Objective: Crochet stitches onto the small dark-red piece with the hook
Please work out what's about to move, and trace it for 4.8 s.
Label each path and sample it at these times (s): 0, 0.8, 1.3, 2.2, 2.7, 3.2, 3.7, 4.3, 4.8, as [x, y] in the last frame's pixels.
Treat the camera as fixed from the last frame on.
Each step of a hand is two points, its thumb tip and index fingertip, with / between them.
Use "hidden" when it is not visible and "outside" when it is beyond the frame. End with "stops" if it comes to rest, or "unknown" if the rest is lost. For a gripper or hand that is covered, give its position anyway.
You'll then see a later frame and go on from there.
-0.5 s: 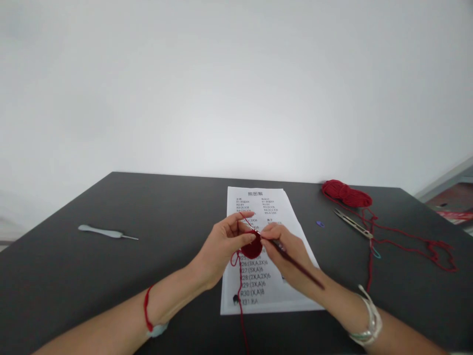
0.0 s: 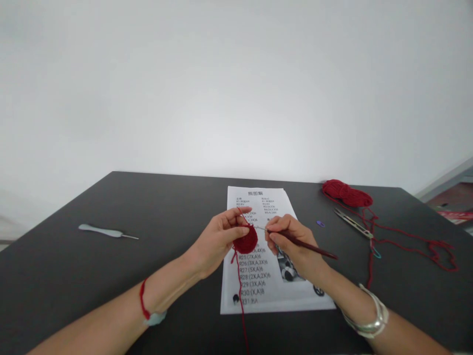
small dark-red crochet piece: [246, 241] [239, 256] [251, 241] [250, 239] [251, 238] [245, 234] [251, 244] [242, 245] [243, 246]
crochet hook with dark-red handle: [295, 241] [301, 237] [294, 232] [290, 264] [286, 266] [296, 257] [273, 272] [304, 246] [298, 234]
left hand: [254, 229]/[254, 210] [252, 250]/[264, 235] [257, 234]/[257, 219] [253, 232]/[252, 223] [255, 229]/[253, 213] [244, 228]/[247, 235] [260, 235]/[258, 213] [252, 239]/[258, 219] [254, 240]/[260, 226]
right hand: [269, 235]/[273, 234] [282, 245]/[283, 241] [272, 229]/[274, 230] [264, 245]/[261, 249] [264, 243]/[259, 248] [268, 240]/[269, 244] [260, 247]/[254, 252] [272, 241]/[276, 241] [278, 235]/[281, 235]

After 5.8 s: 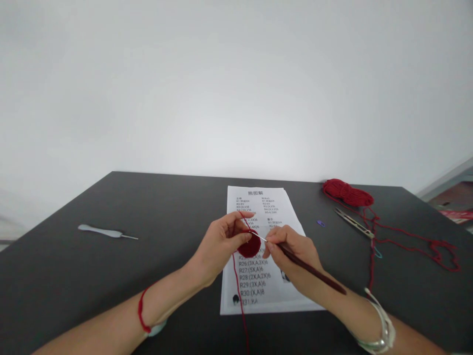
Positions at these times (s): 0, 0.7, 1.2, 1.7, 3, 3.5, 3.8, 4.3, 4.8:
small dark-red crochet piece: [250, 245] [249, 246] [248, 238] [246, 236] [241, 249] [245, 249] [252, 246] [250, 245] [251, 242]
crochet hook with dark-red handle: [298, 260] [271, 276] [298, 250] [299, 250] [308, 252] [298, 236] [293, 233] [303, 244] [294, 272]
left hand: [255, 235]/[255, 218] [259, 236]/[257, 217] [246, 230]/[248, 232] [245, 229]/[248, 232] [250, 243]/[259, 221] [253, 242]/[259, 224] [258, 238]/[258, 219] [256, 236]/[255, 217] [254, 234]/[253, 216]
right hand: [268, 244]/[270, 251] [261, 246]/[255, 254] [271, 238]/[272, 246] [269, 240]/[272, 244] [275, 246]/[277, 251] [277, 237]/[281, 238] [274, 227]/[277, 232] [272, 237]/[275, 241] [269, 248]/[265, 255]

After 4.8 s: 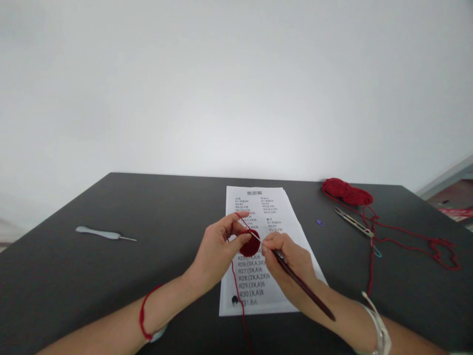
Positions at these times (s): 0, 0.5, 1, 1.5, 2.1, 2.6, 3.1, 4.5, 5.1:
small dark-red crochet piece: [250, 244] [250, 250] [246, 240] [246, 242] [250, 249] [241, 249] [235, 261] [250, 246] [250, 253]
crochet hook with dark-red handle: [293, 274] [273, 280] [299, 247] [298, 245] [291, 260] [304, 250] [304, 247] [297, 263] [273, 280]
left hand: [253, 236]/[251, 217] [258, 239]/[256, 221] [243, 232]/[255, 218] [246, 234]/[248, 238] [256, 239]/[257, 216] [248, 242]/[257, 218] [247, 255]/[261, 238] [250, 237]/[253, 219] [256, 241]/[253, 221]
right hand: [267, 249]/[263, 257] [259, 250]/[254, 261] [267, 235]/[273, 244] [267, 241]/[271, 245] [264, 245]/[264, 247] [272, 244]/[273, 245] [278, 252]/[280, 250] [267, 244]/[268, 255] [258, 251]/[254, 264]

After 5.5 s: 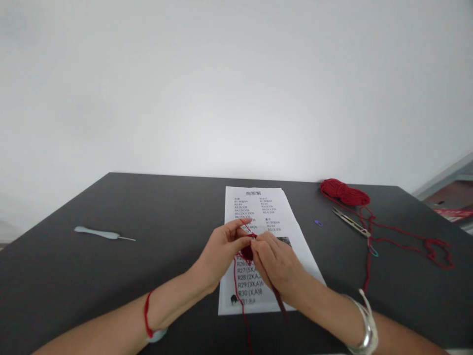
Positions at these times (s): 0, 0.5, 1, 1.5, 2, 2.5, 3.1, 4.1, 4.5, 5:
small dark-red crochet piece: [248, 249] [243, 238] [251, 249] [243, 245] [235, 251] [250, 249] [246, 246] [248, 250] [244, 241] [241, 239]
crochet hook with dark-red handle: [270, 279] [291, 250] [286, 260] [296, 250] [301, 246] [290, 236] [298, 245] [270, 280] [291, 264] [288, 270]
left hand: [255, 236]/[254, 220] [241, 231]/[247, 237] [256, 239]/[255, 220] [250, 237]/[254, 214] [245, 246]/[258, 224] [255, 238]/[257, 220] [252, 237]/[252, 219] [257, 240]/[255, 221] [242, 232]/[251, 224] [239, 232]/[243, 236]
right hand: [257, 248]/[253, 260] [263, 240]/[266, 247] [259, 243]/[260, 249] [266, 241]/[270, 242] [272, 247]/[275, 246] [268, 228]/[272, 234] [267, 237]/[272, 244] [257, 250]/[253, 260] [263, 242]/[264, 252] [264, 249]/[264, 261]

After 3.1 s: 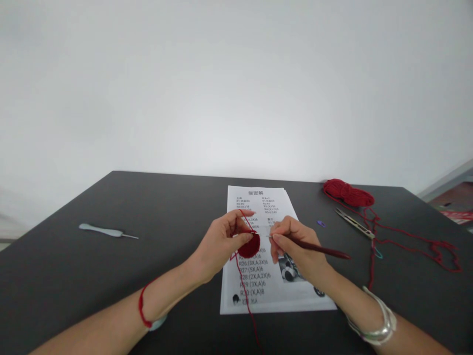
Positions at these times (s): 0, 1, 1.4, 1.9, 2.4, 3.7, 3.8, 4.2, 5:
crochet hook with dark-red handle: [302, 244] [274, 278] [295, 263] [292, 269] [277, 275] [292, 238] [295, 238] [302, 247] [292, 269]
left hand: [255, 235]/[255, 217] [260, 238]/[258, 219] [245, 230]/[255, 222] [243, 230]/[247, 234] [261, 239]/[258, 214] [257, 238]/[258, 219] [258, 239]/[258, 220] [257, 234]/[255, 214] [250, 232]/[253, 223]
right hand: [271, 235]/[275, 243] [260, 248]/[256, 258] [266, 241]/[267, 250] [267, 247]/[267, 259] [260, 248]/[258, 257] [270, 230]/[274, 234] [271, 232]/[275, 237] [270, 237]/[275, 244] [266, 248]/[266, 256]

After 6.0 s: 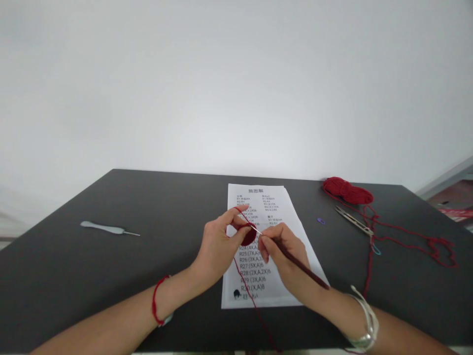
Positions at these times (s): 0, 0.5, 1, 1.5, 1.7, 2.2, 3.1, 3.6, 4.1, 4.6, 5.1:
small dark-red crochet piece: [248, 235] [252, 243] [247, 237] [245, 232] [244, 232] [251, 241] [242, 238] [238, 246] [248, 239] stops
crochet hook with dark-red handle: [289, 255] [284, 263] [289, 265] [282, 269] [293, 253] [289, 234] [301, 242] [300, 237] [298, 235] [297, 249] [292, 257]
left hand: [248, 227]/[251, 231] [260, 232]/[255, 210] [252, 226]/[250, 206] [242, 224]/[248, 223] [241, 225]/[247, 225] [258, 233]/[256, 213] [252, 232]/[256, 213] [251, 242]/[260, 228] [254, 231]/[254, 216] stops
right hand: [262, 239]/[261, 245] [263, 244]/[256, 248] [262, 241]/[260, 245] [264, 247]/[259, 256] [266, 238]/[266, 246] [266, 229]/[270, 234] [270, 238]/[271, 239] [277, 241]/[280, 240] [272, 230]/[275, 234] [266, 236]/[268, 244] [263, 237]/[263, 248]

